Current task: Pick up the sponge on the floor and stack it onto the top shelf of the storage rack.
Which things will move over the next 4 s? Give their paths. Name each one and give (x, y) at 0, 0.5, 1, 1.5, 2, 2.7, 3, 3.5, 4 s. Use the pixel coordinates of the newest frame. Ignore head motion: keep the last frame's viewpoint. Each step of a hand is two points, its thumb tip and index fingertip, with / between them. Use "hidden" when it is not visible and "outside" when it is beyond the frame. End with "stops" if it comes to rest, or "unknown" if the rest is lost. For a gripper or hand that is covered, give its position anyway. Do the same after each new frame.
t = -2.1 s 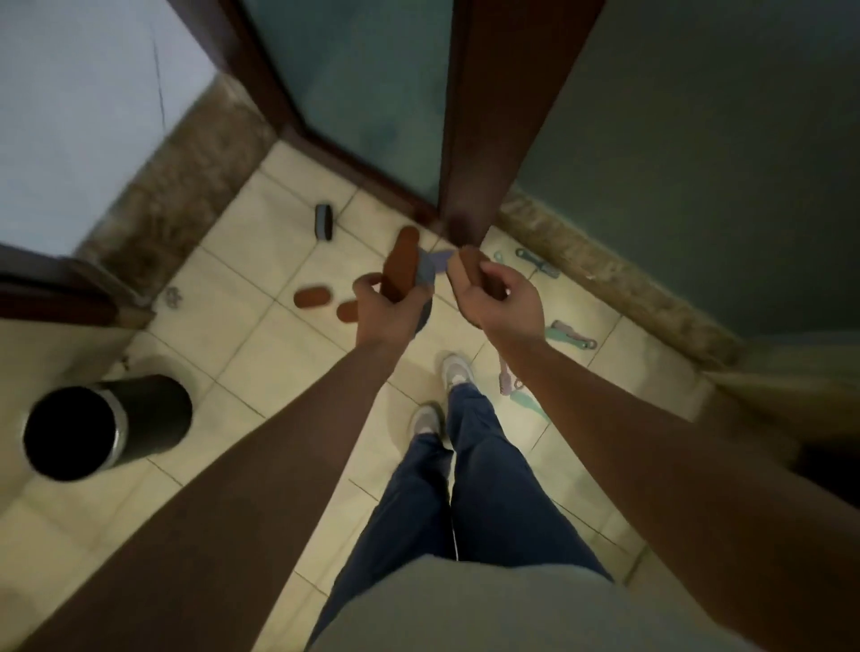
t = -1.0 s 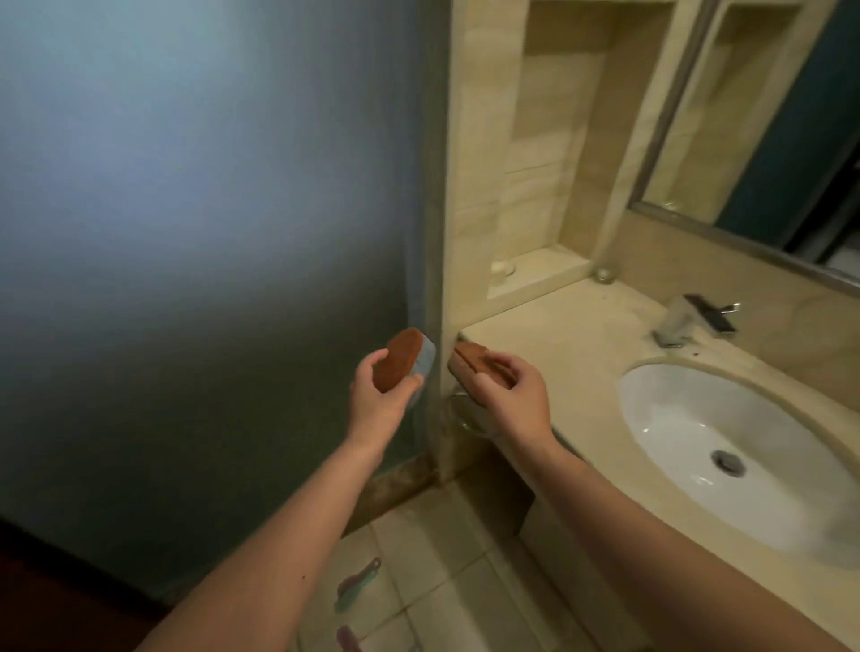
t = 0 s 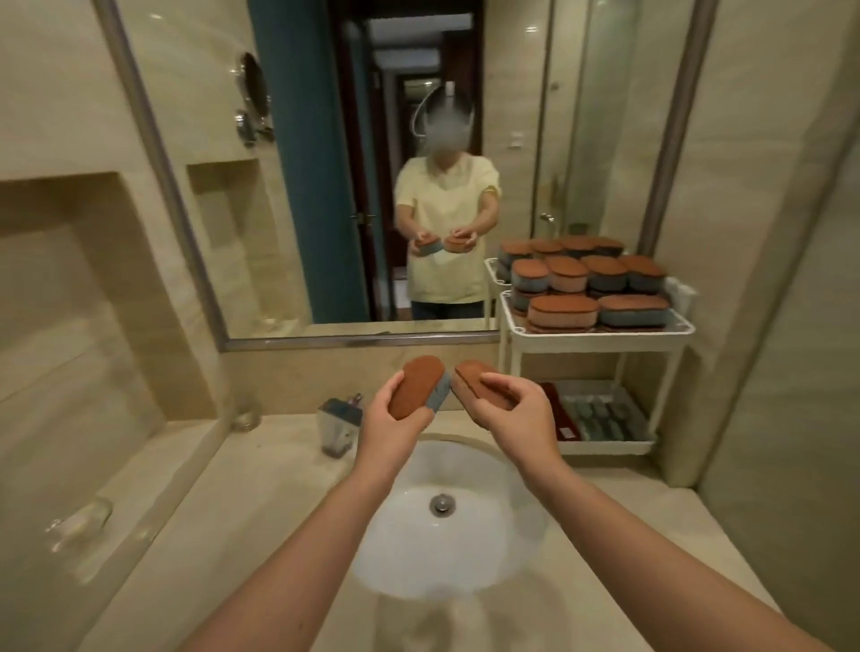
brown oval sponge with blue sides: (421, 386) (511, 327) (577, 274) (574, 291) (572, 293) (558, 294) (558, 294) hidden hidden
brown oval sponge with peach sides: (478, 386) (574, 324) (638, 271) (634, 284) (626, 287) (643, 281) hidden hidden hidden
left hand: (428, 409)/(401, 368) (527, 342)/(500, 314) (590, 279)/(557, 264) (570, 296)/(575, 263) (565, 296)/(576, 277) (476, 335)/(470, 299) (356, 426)/(345, 393) outside unknown
right hand: (458, 389)/(475, 375) (561, 325)/(571, 312) (615, 274)/(640, 263) (639, 296)/(624, 279) (637, 295)/(618, 283) (504, 313)/(492, 291) (387, 401)/(366, 380) outside unknown

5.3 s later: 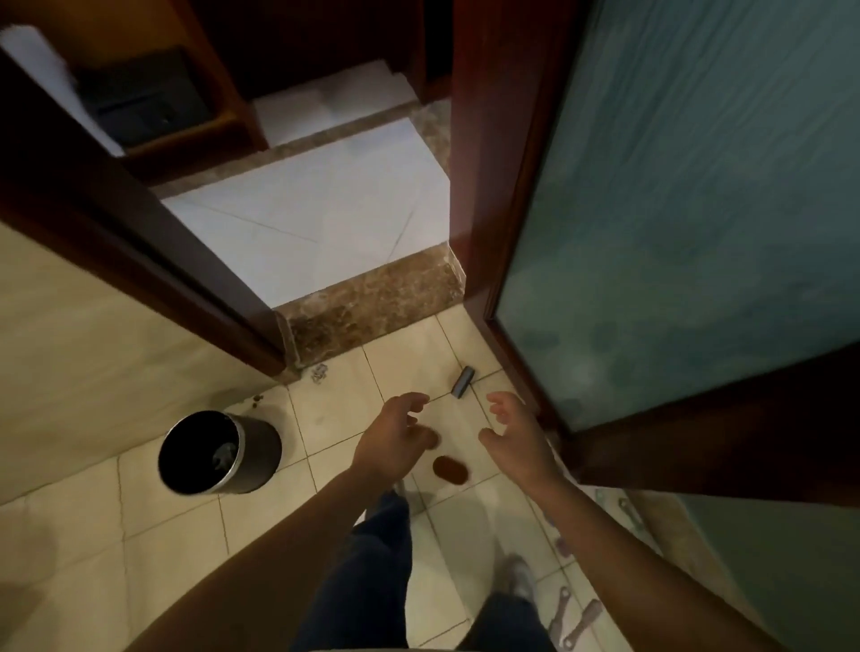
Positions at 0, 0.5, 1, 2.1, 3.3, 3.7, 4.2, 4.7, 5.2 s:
brown oval sponge with peach sides: (422, 438) (422, 438) (426, 439) (451, 419) outside hidden hidden hidden hidden
brown oval sponge with yellowish sides: (450, 469) (450, 469) (442, 466) (482, 441) outside hidden hidden hidden hidden
left hand: (432, 431)/(429, 397) (422, 409)/(430, 389) (420, 450)/(430, 427) (463, 430)/(450, 408) outside unknown
right hand: (481, 431)/(484, 397) (451, 433)/(467, 415) (434, 468)/(447, 446) (463, 435)/(495, 436) outside unknown

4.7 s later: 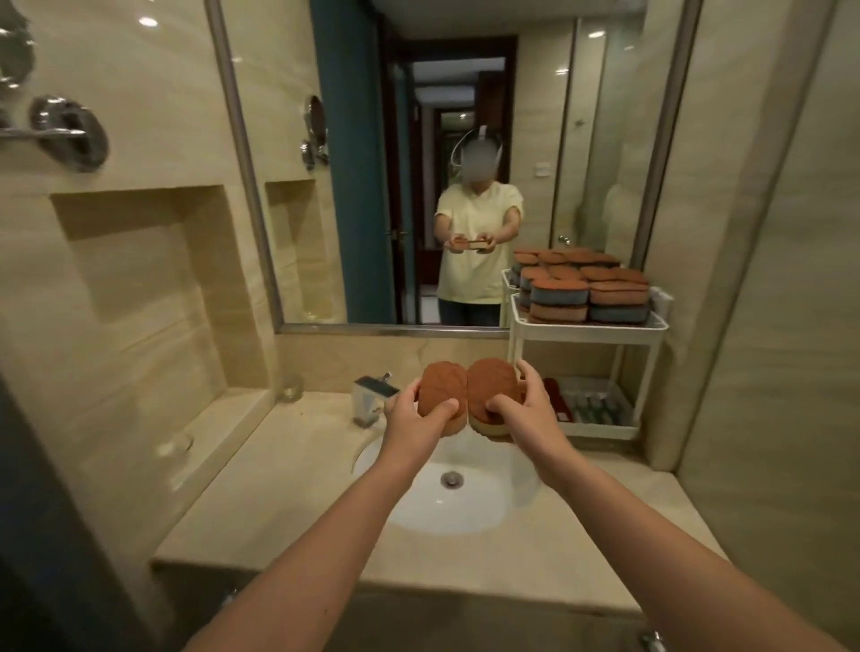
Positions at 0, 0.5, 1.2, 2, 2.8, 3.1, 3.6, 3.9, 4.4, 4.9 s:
brown oval sponge with peach sides: (442, 394) (494, 318) (540, 249) (537, 260) hidden hidden hidden hidden hidden hidden
brown oval sponge with yellowish sides: (493, 393) (534, 321) (571, 247) (565, 258) hidden hidden hidden hidden hidden hidden
left hand: (455, 400)/(429, 377) (504, 337)/(495, 308) (548, 258)/(540, 243) (535, 256)/(519, 242) (320, 389)/(322, 373) (217, 570)/(219, 540) unknown
right hand: (488, 399)/(516, 357) (514, 338)/(540, 301) (559, 250)/(571, 238) (555, 256)/(561, 244) (361, 386)/(344, 363) (271, 529)/(246, 504) outside unknown

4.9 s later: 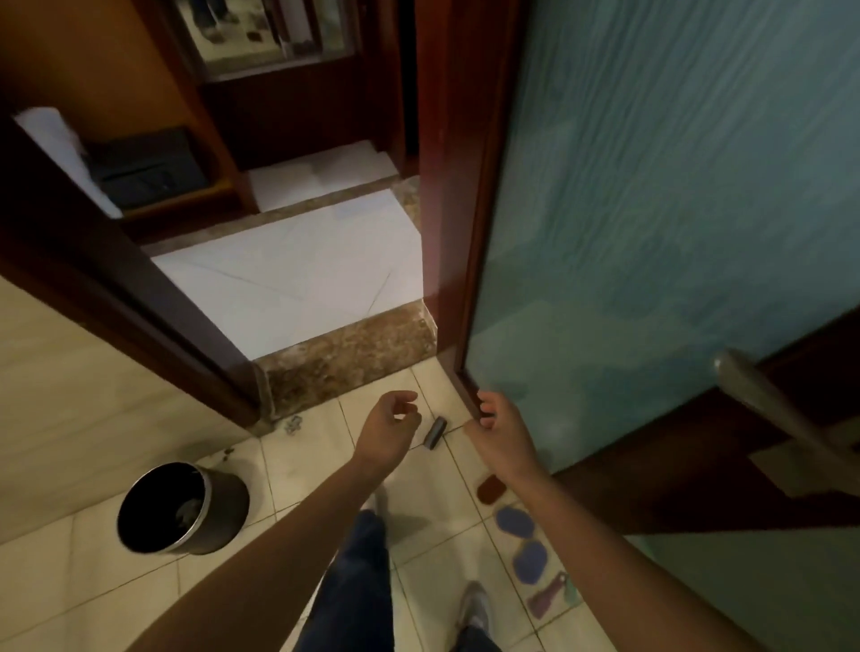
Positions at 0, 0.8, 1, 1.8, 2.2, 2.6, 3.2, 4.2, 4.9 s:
brown oval sponge with blue sides: (434, 432) (434, 432) (434, 432) (448, 448) (463, 469) (462, 469) (454, 457) (556, 543) outside
brown oval sponge with tan sides: (492, 489) (492, 489) (492, 489) (492, 489) (494, 484) (495, 485) (480, 471) (585, 615) outside
left hand: (413, 413)/(416, 396) (417, 410)/(422, 401) (419, 424)/(423, 417) (438, 444)/(441, 439) (464, 462)/(459, 458) (463, 461)/(458, 456) (456, 447)/(450, 442) (569, 531)/(565, 517) outside
right hand: (467, 418)/(477, 391) (442, 423)/(453, 417) (438, 430)/(447, 426) (450, 449)/(452, 448) (483, 476)/(492, 476) (478, 478)/(506, 482) (463, 469)/(495, 463) (551, 576)/(622, 651) unknown

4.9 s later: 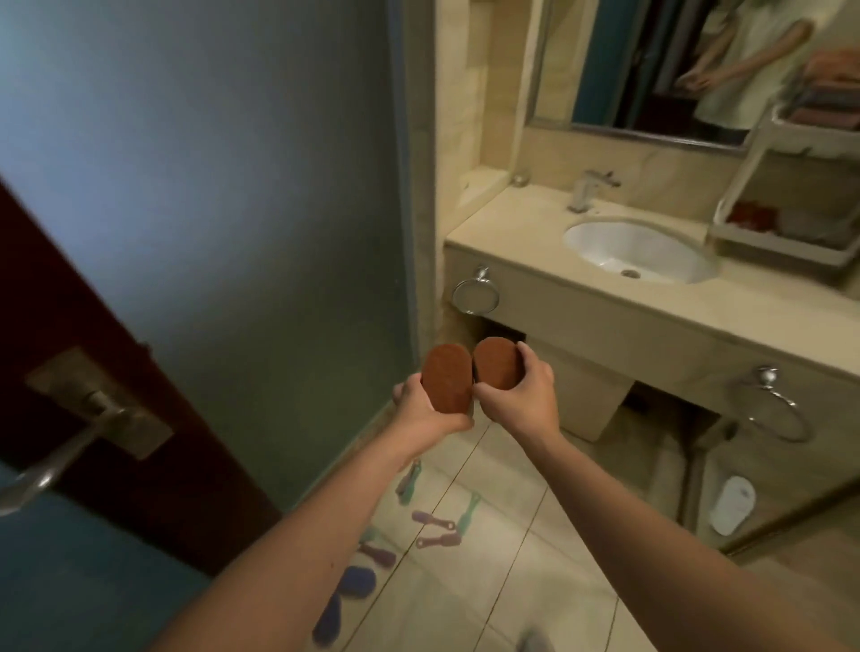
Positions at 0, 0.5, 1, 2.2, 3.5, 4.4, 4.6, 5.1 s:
brown oval sponge with blue sides: (446, 378) (614, 252) (693, 181) outside hidden hidden hidden hidden
brown oval sponge with tan sides: (496, 366) (666, 245) (736, 184) outside outside hidden hidden hidden
left hand: (474, 418)/(426, 374) (633, 287)/(590, 233) (705, 207)/(689, 173) outside outside (534, 204)/(539, 186) (487, 270)/(488, 247) (415, 392)/(407, 365)
right hand: (476, 383)/(521, 338) (645, 267)/(685, 229) (706, 208)/(739, 173) outside outside (555, 210)/(547, 201) (512, 265)/(497, 258) (425, 367)/(406, 361)

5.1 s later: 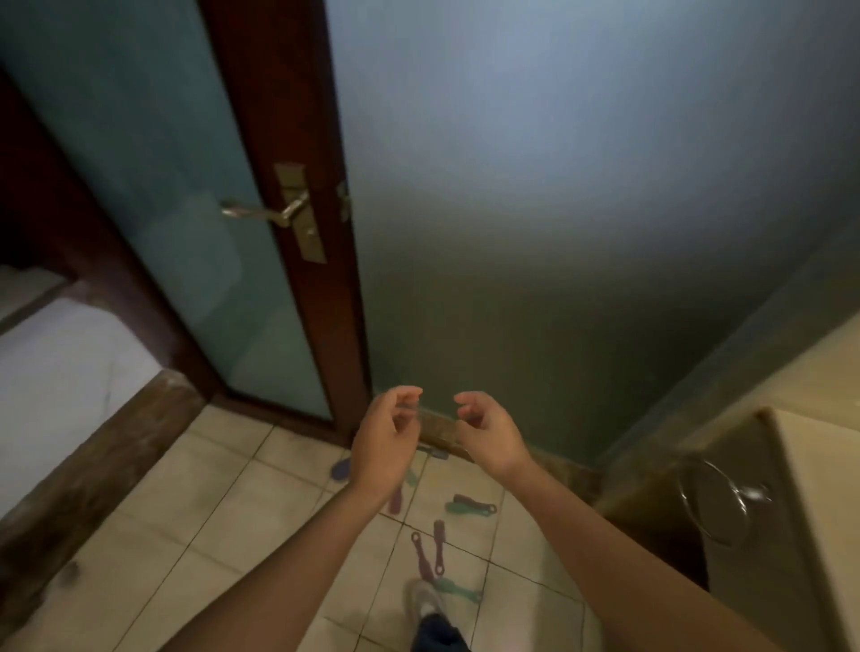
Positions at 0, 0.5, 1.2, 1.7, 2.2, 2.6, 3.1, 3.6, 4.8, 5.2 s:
purple and brown oval sponge: (341, 469) (341, 469) (341, 469) (341, 469) (348, 464) (348, 476) (327, 482) (315, 432) (508, 349) (695, 390)
purple and brown oval sponge: (360, 473) (360, 473) (360, 473) (360, 473) (366, 481) (368, 481) (338, 470) (332, 429) (539, 382) (760, 444)
left hand: (410, 420)/(422, 393) (322, 428)/(324, 405) (298, 448)/(294, 435) (328, 482)/(322, 469) (343, 480)/(346, 456) (349, 484)/(339, 474) (319, 473)/(325, 485) (313, 416)/(305, 428) (510, 332)/(505, 342) (673, 347)/(680, 357)
right hand: (453, 424)/(452, 400) (370, 410)/(360, 394) (337, 440)/(341, 429) (354, 476)/(360, 462) (357, 489)/(367, 462) (359, 472)/(368, 460) (335, 457)/(330, 464) (325, 415)/(324, 420) (530, 370)/(567, 376) (799, 467)/(759, 451)

